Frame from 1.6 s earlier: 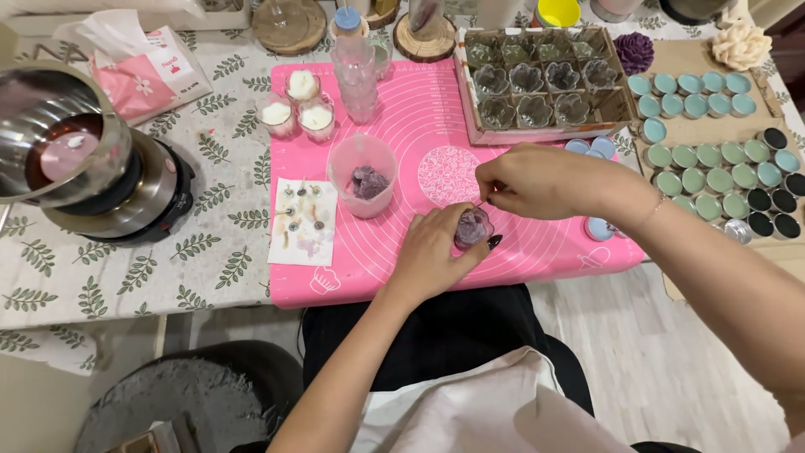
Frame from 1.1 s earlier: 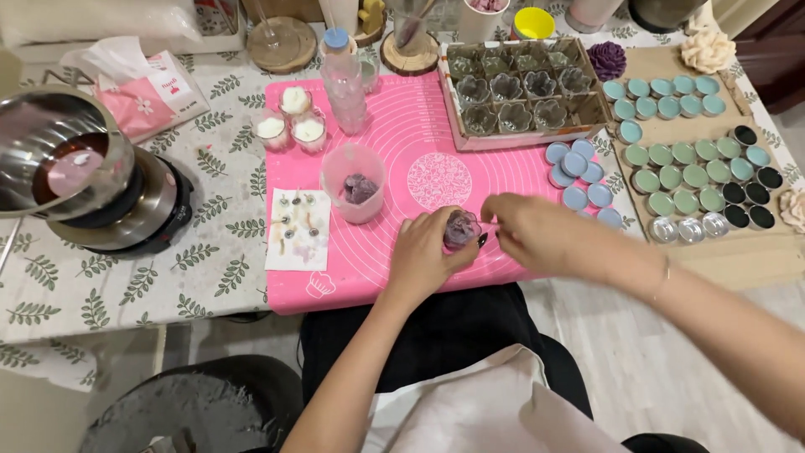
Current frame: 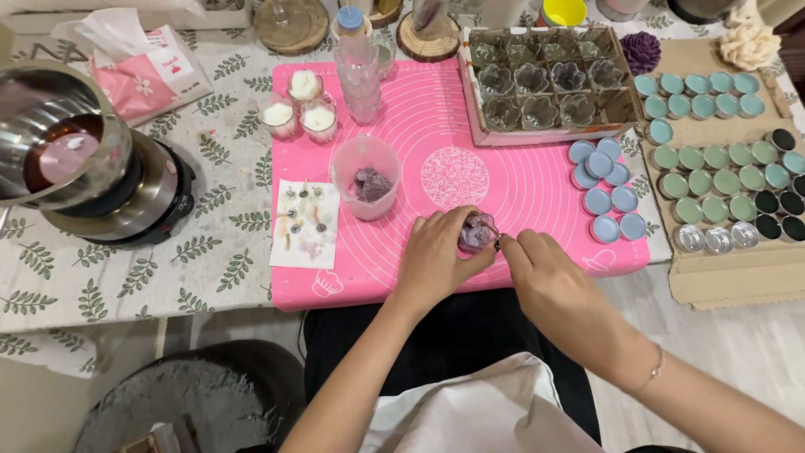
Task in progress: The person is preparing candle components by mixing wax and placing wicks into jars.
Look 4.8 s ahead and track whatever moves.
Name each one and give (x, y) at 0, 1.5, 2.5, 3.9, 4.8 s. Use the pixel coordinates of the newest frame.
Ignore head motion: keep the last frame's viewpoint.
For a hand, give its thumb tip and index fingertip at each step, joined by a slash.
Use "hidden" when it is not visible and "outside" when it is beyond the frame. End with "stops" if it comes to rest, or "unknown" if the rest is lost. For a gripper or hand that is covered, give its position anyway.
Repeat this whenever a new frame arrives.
small glass candle holder with purple wax: (475, 233) (376, 199) (339, 170) (336, 170) (330, 171)
thin metal scraping tool: (498, 235) (452, 202) (402, 167) (401, 172) (427, 190)
left hand: (492, 250)/(475, 212) (401, 225)/(351, 170) (348, 202)/(346, 142) (336, 202)/(348, 147) (341, 201)/(331, 146)
right hand: (529, 281)/(504, 242) (465, 213)/(447, 190) (430, 195)/(413, 170) (434, 188)/(415, 174) (451, 201)/(435, 185)

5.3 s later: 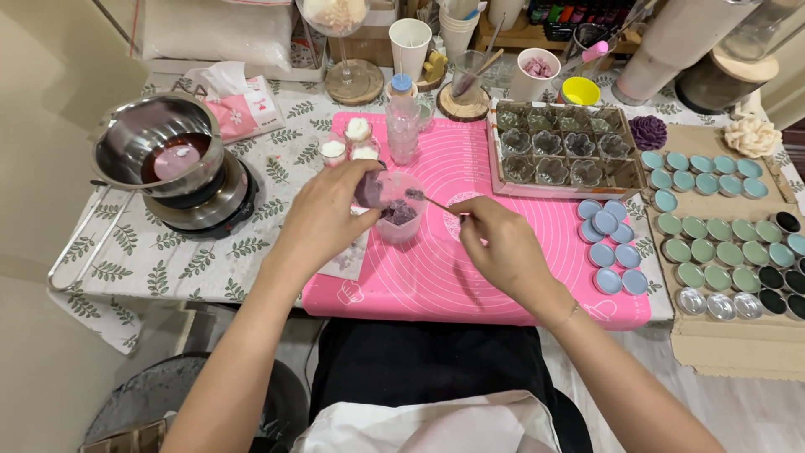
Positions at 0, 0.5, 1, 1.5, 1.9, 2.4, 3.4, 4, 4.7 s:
small glass candle holder with purple wax: (370, 190) (386, 198) (391, 195) (487, 266) (486, 261) (486, 262) (484, 262) (486, 265) (477, 265)
thin metal scraping tool: (449, 210) (446, 200) (435, 201) (537, 274) (504, 275) (506, 268) (498, 249) (505, 272) (491, 244)
left hand: (378, 213)/(375, 168) (396, 224)/(388, 174) (411, 220)/(393, 167) (503, 289)/(494, 247) (499, 287)/(486, 237) (497, 281)/(491, 234) (494, 279)/(490, 238) (495, 280)/(492, 238) (488, 278)/(485, 237)
right hand: (467, 221)/(456, 208) (469, 219)/(449, 197) (451, 224)/(436, 196) (564, 299)/(548, 277) (516, 303)/(510, 275) (517, 290)/(514, 269) (509, 249)/(507, 246) (518, 286)/(511, 272) (494, 252)/(491, 251)

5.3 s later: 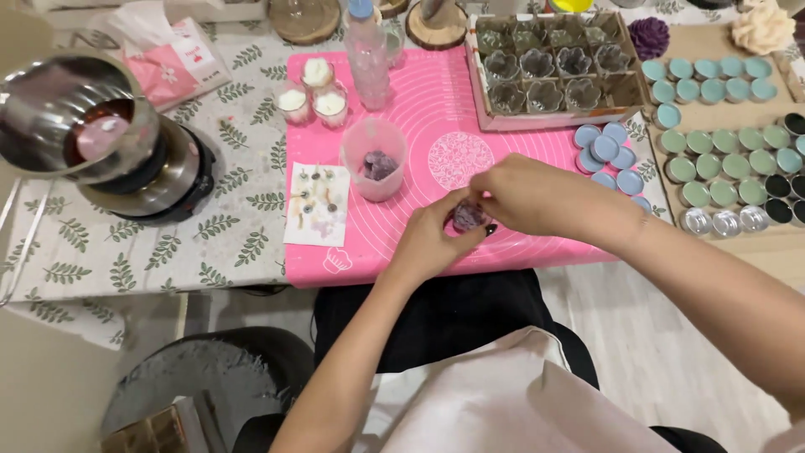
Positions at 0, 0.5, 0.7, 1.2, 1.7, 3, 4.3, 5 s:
thin metal scraping tool: (487, 206) (493, 219) (498, 213) (505, 207) (506, 209) (493, 206) (486, 207) (493, 195)
right hand: (482, 207)/(484, 204) (514, 233)/(502, 220) (524, 220)/(511, 212) (527, 220)/(511, 206) (526, 220)/(512, 206) (508, 213)/(499, 208) (500, 226)/(490, 219) (517, 199)/(500, 192)

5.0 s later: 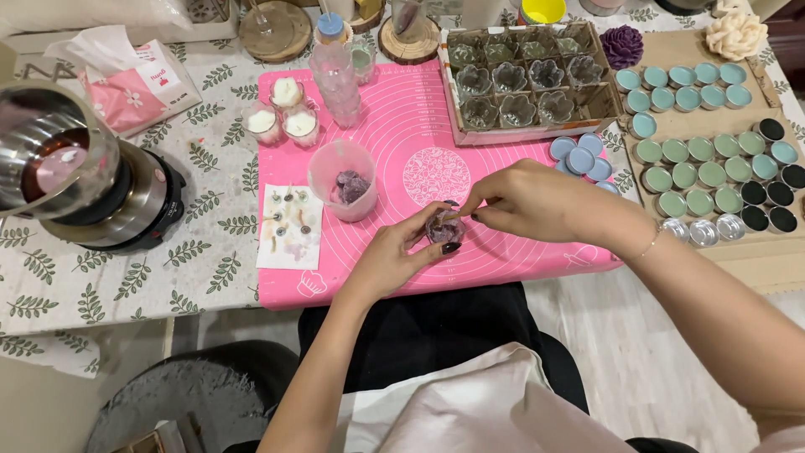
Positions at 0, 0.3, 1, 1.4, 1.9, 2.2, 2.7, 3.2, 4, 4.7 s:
left hand: (449, 250)/(449, 203) (447, 248)/(449, 201) (452, 249)/(449, 202) (450, 249)/(446, 203) (451, 249)/(451, 204) (452, 248)/(451, 204) (451, 250)/(446, 201) (478, 248)/(437, 200) (463, 238)/(445, 198) (460, 233)/(443, 198)
right hand: (484, 218)/(469, 210) (490, 223)/(474, 214) (463, 220)/(455, 219) (472, 231)/(459, 227) (478, 227)/(462, 219) (475, 217)/(462, 213) (459, 217)/(457, 215) (490, 226)/(474, 217) (482, 223)/(466, 213) (468, 206)/(461, 205)

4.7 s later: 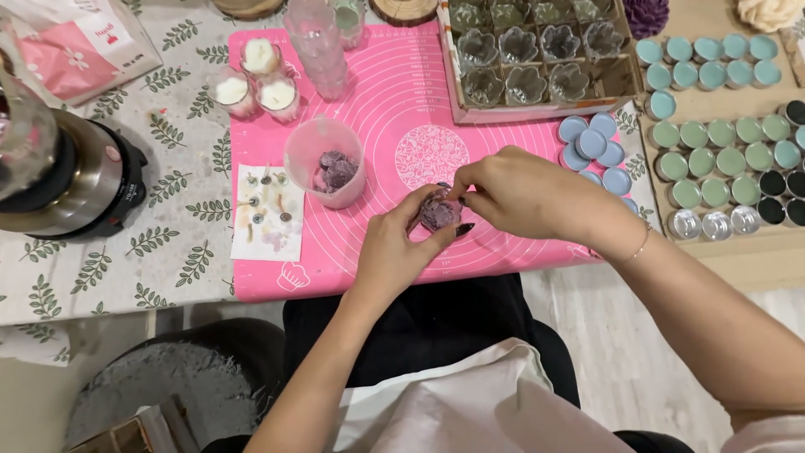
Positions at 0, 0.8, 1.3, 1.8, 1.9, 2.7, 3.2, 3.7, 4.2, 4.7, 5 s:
thin metal scraping tool: (450, 196) (465, 212) (463, 208) (446, 203) (448, 200) (461, 225) (440, 210) (463, 212) (477, 215) (441, 213) (439, 207)
left hand: (457, 228)/(439, 188) (455, 229)/(440, 189) (453, 234)/(439, 192) (451, 239)/(439, 194) (450, 242)/(441, 196) (443, 243)/(442, 196) (447, 247)/(443, 202) (444, 244)/(445, 198) (446, 245)/(443, 198) (445, 249)/(440, 202) (445, 256)/(438, 208)
right hand: (467, 199)/(459, 197) (478, 222)/(463, 209) (483, 221)/(467, 207) (459, 201)/(457, 200) (461, 199)/(460, 195) (482, 240)/(472, 229) (447, 212)/(450, 206) (472, 217)/(464, 209) (490, 225)/(482, 212) (447, 214)/(449, 209) (444, 213)/(447, 204)

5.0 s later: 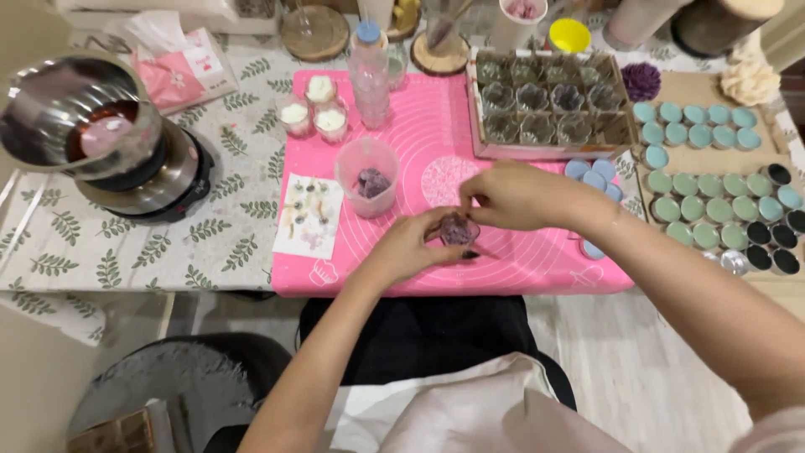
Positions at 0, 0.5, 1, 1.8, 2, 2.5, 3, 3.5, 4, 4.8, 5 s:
small glass candle holder with purple wax: (457, 230) (348, 155) (356, 155) (366, 162) (355, 149) (354, 157) (358, 159) (356, 159) (356, 164) (354, 160) (350, 159)
thin metal scraping tool: (465, 214) (384, 129) (396, 143) (401, 147) (396, 144) (385, 147) (391, 144) (390, 145) (392, 147) (388, 151) (399, 147)
left hand: (467, 258)/(463, 217) (371, 171)/(341, 113) (364, 180)/(361, 129) (368, 185)/(372, 129) (364, 179)/(367, 116) (379, 182)/(365, 125) (378, 188)/(368, 130) (376, 189)/(371, 134) (375, 195)/(371, 140) (383, 185)/(367, 131) (379, 184)/(363, 125)
right hand: (469, 219)/(472, 213) (409, 134)/(382, 124) (418, 152)/(396, 146) (422, 155)/(406, 152) (416, 155)/(398, 149) (396, 157)/(394, 157) (409, 157)/(406, 148) (409, 157)/(405, 148) (412, 158)/(405, 150) (400, 165)/(400, 160) (414, 160)/(415, 158)

